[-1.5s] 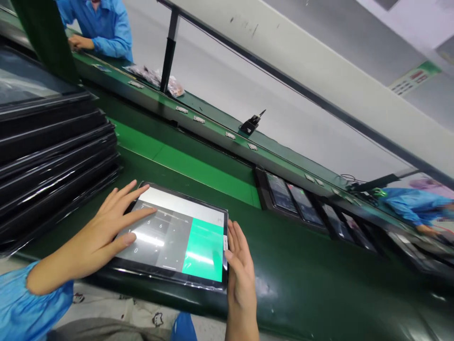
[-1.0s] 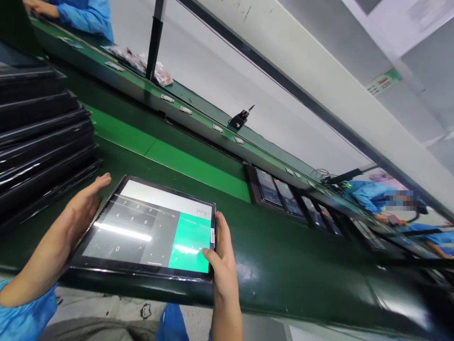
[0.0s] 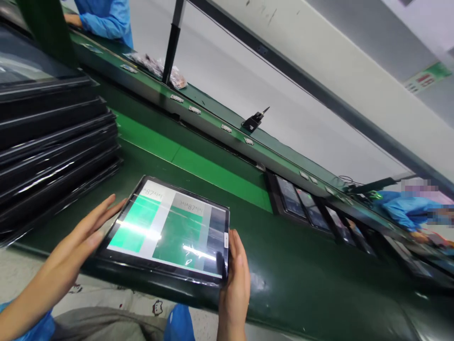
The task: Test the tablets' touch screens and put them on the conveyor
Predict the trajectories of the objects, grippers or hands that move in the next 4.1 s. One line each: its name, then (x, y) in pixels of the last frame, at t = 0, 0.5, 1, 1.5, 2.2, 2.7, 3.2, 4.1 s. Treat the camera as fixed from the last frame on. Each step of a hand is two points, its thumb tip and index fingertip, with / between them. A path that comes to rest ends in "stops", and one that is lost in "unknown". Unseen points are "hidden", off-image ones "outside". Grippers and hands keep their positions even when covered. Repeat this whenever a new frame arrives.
black touchscreen tablet: (169, 230) (170, 231) (172, 233) (179, 233) (192, 211) (205, 153) (211, 162) (211, 162)
black touchscreen tablet: hidden hidden hidden hidden (168, 243) (168, 243) (168, 243) (178, 233)
left hand: (101, 228)/(109, 200) (130, 240)/(118, 201) (109, 241)/(114, 215) (124, 239)/(123, 213) (119, 204)/(140, 189) (174, 136)/(180, 138) unknown
right hand: (239, 252)/(232, 234) (242, 254)/(231, 232) (239, 260)/(231, 231) (253, 265)/(240, 235) (236, 249)/(256, 224) (239, 163)/(236, 160) (243, 197)/(242, 192) (225, 201)/(222, 196)

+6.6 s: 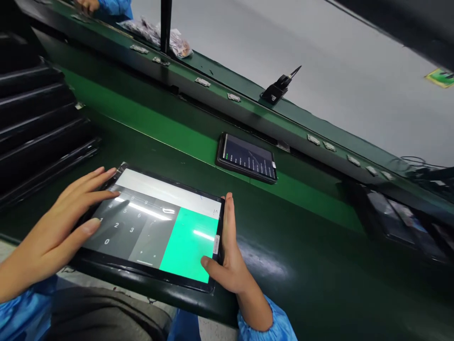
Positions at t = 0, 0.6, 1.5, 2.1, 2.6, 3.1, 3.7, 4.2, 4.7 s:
black touchscreen tablet: (155, 227) (154, 227) (152, 226) (149, 225) (149, 224) (145, 226) (144, 229) (132, 226) (162, 199)
left hand: (100, 214)/(122, 194) (64, 210)/(91, 170) (99, 204)/(102, 175) (102, 223)/(100, 184) (103, 223)/(101, 184) (82, 220)/(87, 191) (90, 224)/(91, 192) (61, 230)/(76, 203) unknown
right hand: (202, 251)/(230, 202) (203, 249)/(231, 201) (225, 222)/(237, 195) (228, 213)/(224, 193) (226, 213)/(224, 193) (227, 213)/(224, 193) (225, 212)/(224, 192) (211, 275)/(220, 242) (235, 236)/(242, 212)

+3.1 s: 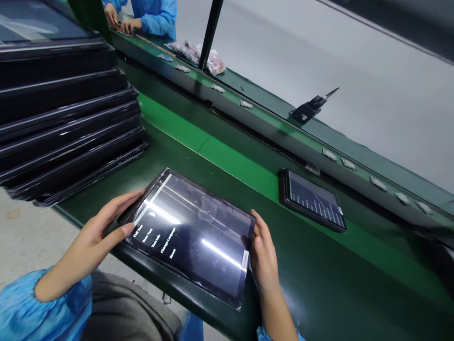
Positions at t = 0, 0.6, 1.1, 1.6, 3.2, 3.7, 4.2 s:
black touchscreen tablet: (192, 236) (191, 239) (183, 235) (201, 211) (267, 171) stops
black touchscreen tablet: hidden hidden hidden (173, 257) (183, 238) (189, 238) (189, 236)
left hand: (134, 218)/(139, 193) (138, 223)/(141, 194) (116, 224)/(127, 201) unknown
right hand: (256, 235)/(252, 213) (256, 234)/(253, 212) (241, 296)/(249, 263) (271, 261)/(275, 237) (258, 222)/(243, 211) stops

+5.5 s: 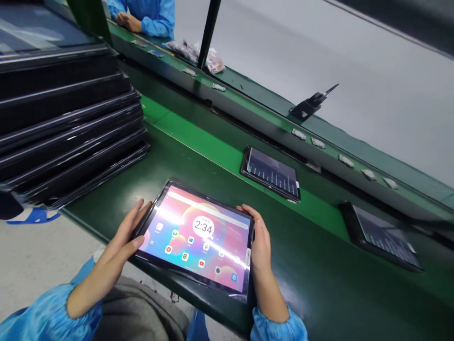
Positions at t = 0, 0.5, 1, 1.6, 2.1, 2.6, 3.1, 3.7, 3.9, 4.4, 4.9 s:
black touchscreen tablet: (195, 240) (196, 235) (187, 235) (188, 238) (190, 239) (192, 239) (189, 238) stops
left hand: (142, 231)/(139, 201) (143, 209)/(143, 192) (132, 209)/(140, 198) (164, 190)/(165, 173) (174, 193)/(175, 176) (173, 202)/(174, 176) (159, 191)/(163, 174) (150, 228)/(151, 196) (149, 233)/(149, 201) (152, 236)/(150, 202) (141, 232)/(145, 205)
right hand: (259, 217)/(244, 207) (263, 223)/(249, 212) (259, 232)/(257, 209) (238, 259)/(256, 226) (236, 260)/(255, 225) (241, 267)/(257, 224) (237, 261)/(258, 223) (254, 252)/(259, 220) (256, 241)/(257, 218) (258, 235)/(255, 214) (259, 273)/(259, 244)

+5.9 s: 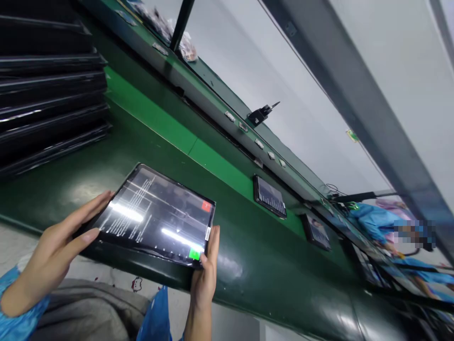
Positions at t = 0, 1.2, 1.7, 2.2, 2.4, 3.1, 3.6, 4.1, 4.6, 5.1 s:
black touchscreen tablet: (157, 216) (251, 183) stops
black touchscreen tablet: hidden (164, 219) (156, 221) (152, 220) (159, 220) (159, 220) (159, 220) (157, 221) (153, 219) (151, 220)
left hand: (97, 225)/(105, 196) (161, 150)/(161, 165) (151, 157)/(146, 173) unknown
right hand: (205, 250)/(217, 227) (234, 172)/(230, 169) (215, 198)/(206, 193) (215, 196)/(207, 192) (214, 195)/(205, 192) (214, 195)/(204, 192) (214, 195)/(204, 192) (209, 201)/(204, 193) (204, 223)/(212, 200) (197, 234)/(210, 205)

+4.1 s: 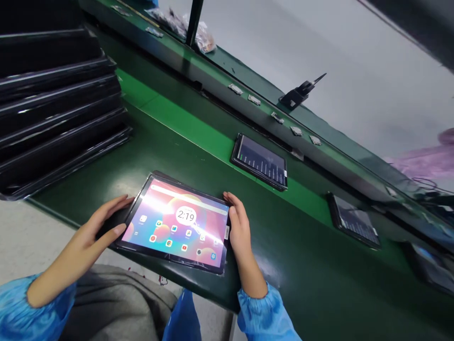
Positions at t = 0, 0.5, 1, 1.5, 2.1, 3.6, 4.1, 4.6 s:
left hand: (125, 223)/(126, 197) (132, 214)/(130, 190) (138, 205)/(137, 185) (148, 199)/(145, 179) (157, 196)/(150, 171) (138, 227)/(135, 197) (138, 230)/(136, 197) (123, 227)/(128, 201)
right hand: (234, 203)/(227, 194) (228, 229)/(237, 202) (221, 241)/(234, 208) (221, 241)/(239, 207) (223, 244)/(239, 208) (226, 238)/(242, 214) (219, 251)/(238, 230) (202, 267)/(237, 246)

